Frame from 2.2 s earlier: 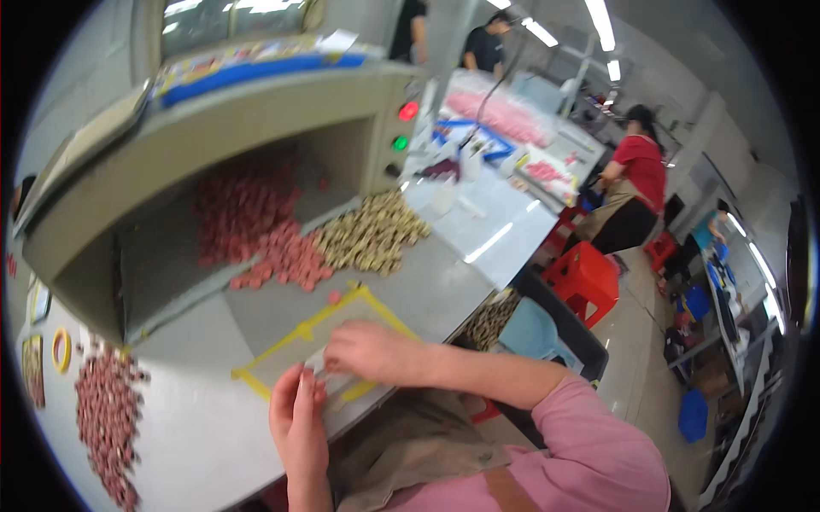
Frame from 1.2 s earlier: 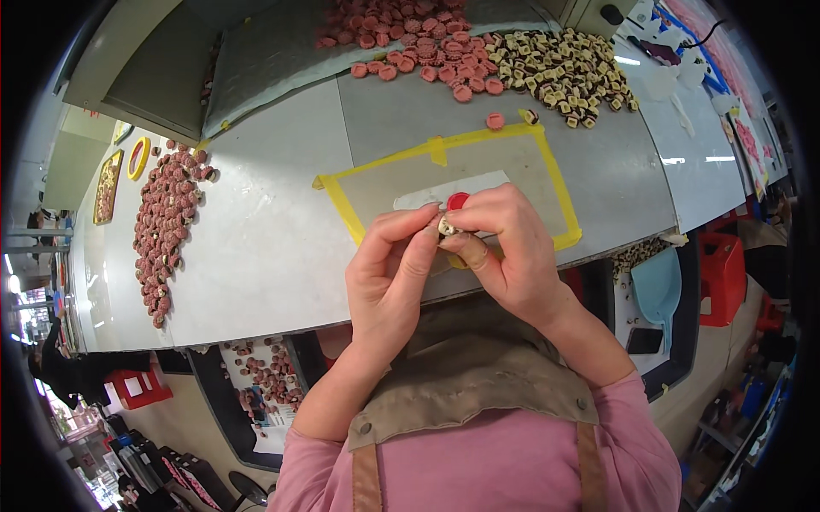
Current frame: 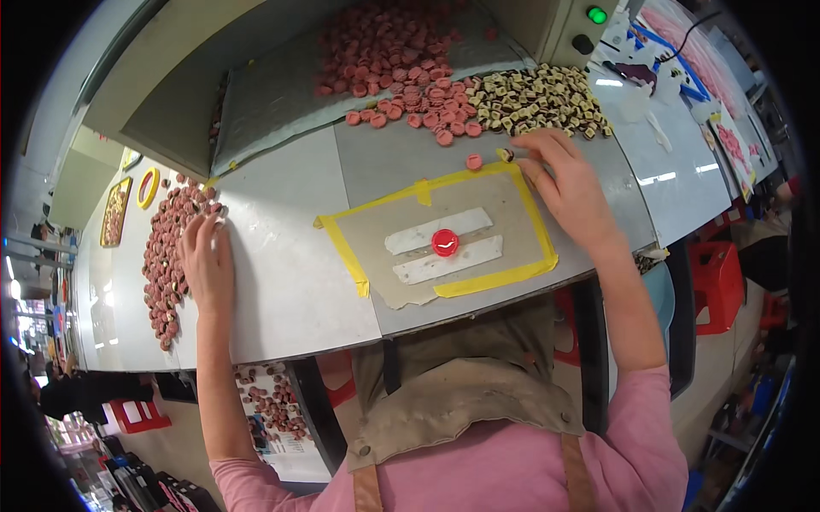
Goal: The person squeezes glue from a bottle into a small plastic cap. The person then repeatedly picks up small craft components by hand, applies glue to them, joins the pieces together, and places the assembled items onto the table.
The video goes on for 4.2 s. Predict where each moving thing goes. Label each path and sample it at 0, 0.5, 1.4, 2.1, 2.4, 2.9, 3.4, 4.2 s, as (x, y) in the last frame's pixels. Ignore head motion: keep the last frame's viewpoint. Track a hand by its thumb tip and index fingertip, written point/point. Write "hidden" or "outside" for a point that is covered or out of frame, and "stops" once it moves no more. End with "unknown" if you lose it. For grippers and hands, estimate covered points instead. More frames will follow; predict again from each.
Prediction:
cream and brown figurine head: (505, 155) (521, 196) (508, 213) (444, 244) (443, 241) (444, 250) (441, 275) hidden
small pink hat piece: (474, 161) (453, 189) (406, 254) (397, 257) (399, 254) (426, 255) (432, 275) hidden
left hand: (220, 231)/(211, 214) (477, 172)/(481, 152) (386, 257)/(406, 232) (384, 264)/(394, 234) (390, 264)/(394, 233) (410, 262)/(420, 240) (423, 277)/(420, 239) (320, 241)/(319, 217)
right hand: (526, 165)/(520, 148) (524, 202)/(520, 188) (519, 224)/(514, 206) (462, 251)/(453, 236) (465, 248)/(454, 233) (453, 258)/(446, 244) (436, 286)/(435, 256) (425, 288)/(434, 262)

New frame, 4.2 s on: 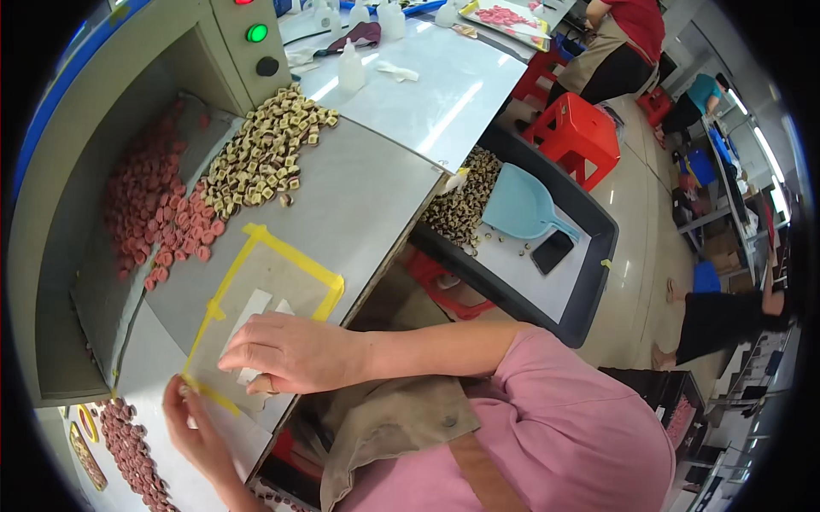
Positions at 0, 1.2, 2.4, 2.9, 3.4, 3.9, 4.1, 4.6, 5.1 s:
cream and brown figurine head: hidden (270, 192) (281, 279) (284, 271) (284, 270) hidden hidden hidden hidden
left hand: (187, 395)/(176, 377) (189, 277)/(185, 274) (216, 390)/(210, 368) (216, 399)/(206, 373) (221, 389)/(214, 367) (212, 394)/(202, 371) stops
right hand: (255, 388)/(233, 370) (280, 200)/(277, 183) (292, 285)/(281, 275) (295, 274)/(286, 260) (294, 274)/(284, 265) (292, 284)/(281, 275) (294, 279)/(284, 269) (290, 276)/(283, 264) (297, 273)/(293, 267)

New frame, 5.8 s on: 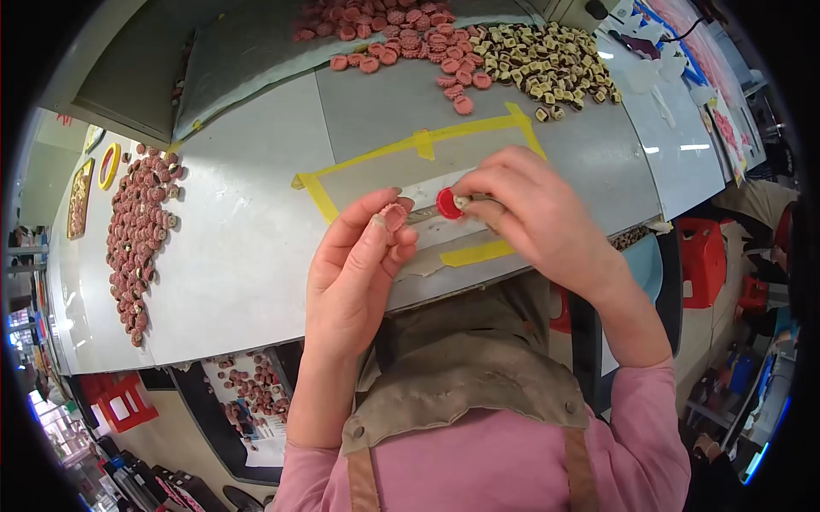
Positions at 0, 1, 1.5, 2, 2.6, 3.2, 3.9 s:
cream and brown figurine head: (461, 201) (476, 223) (425, 208) (434, 224) (417, 226) (380, 214) (398, 218)
small pink hat piece: (393, 216) (415, 240) (414, 215) (425, 223) (407, 218) (392, 215) (409, 212)
left hand: (370, 225)/(386, 191) (386, 247)/(403, 210) (401, 225)/(398, 195) (412, 236)/(402, 195) (425, 235)/(397, 188) (347, 211)/(361, 187) (365, 219)/(376, 191)
right hand: (483, 208)/(476, 190) (500, 230)/(489, 215) (446, 218)/(436, 199) (444, 236)/(442, 201) (427, 238)/(426, 207) (427, 240)/(435, 208) (443, 240)/(455, 207)

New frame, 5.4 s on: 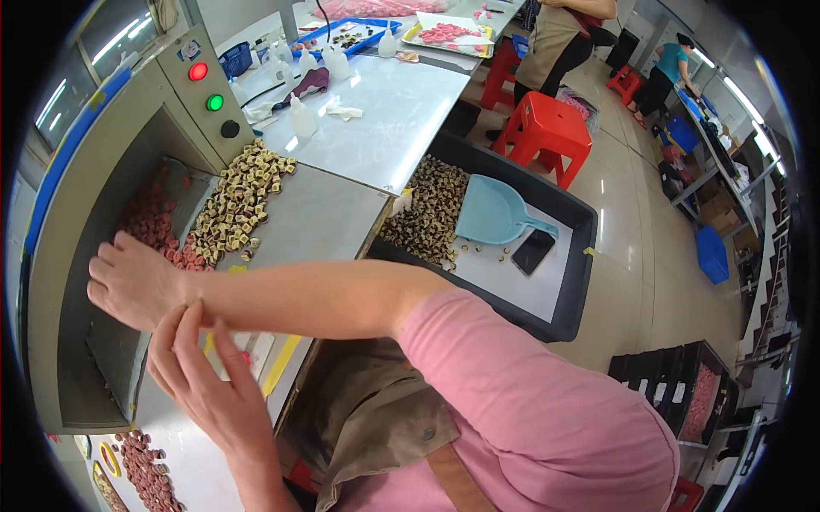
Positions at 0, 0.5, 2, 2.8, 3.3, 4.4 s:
left hand: (214, 330)/(195, 307) (263, 340)/(244, 310) (180, 357)/(176, 346) (182, 357)/(179, 344) stops
right hand: (107, 307)/(100, 292) (102, 297)/(99, 283) (250, 275)/(251, 275) (256, 278)/(257, 273) stops

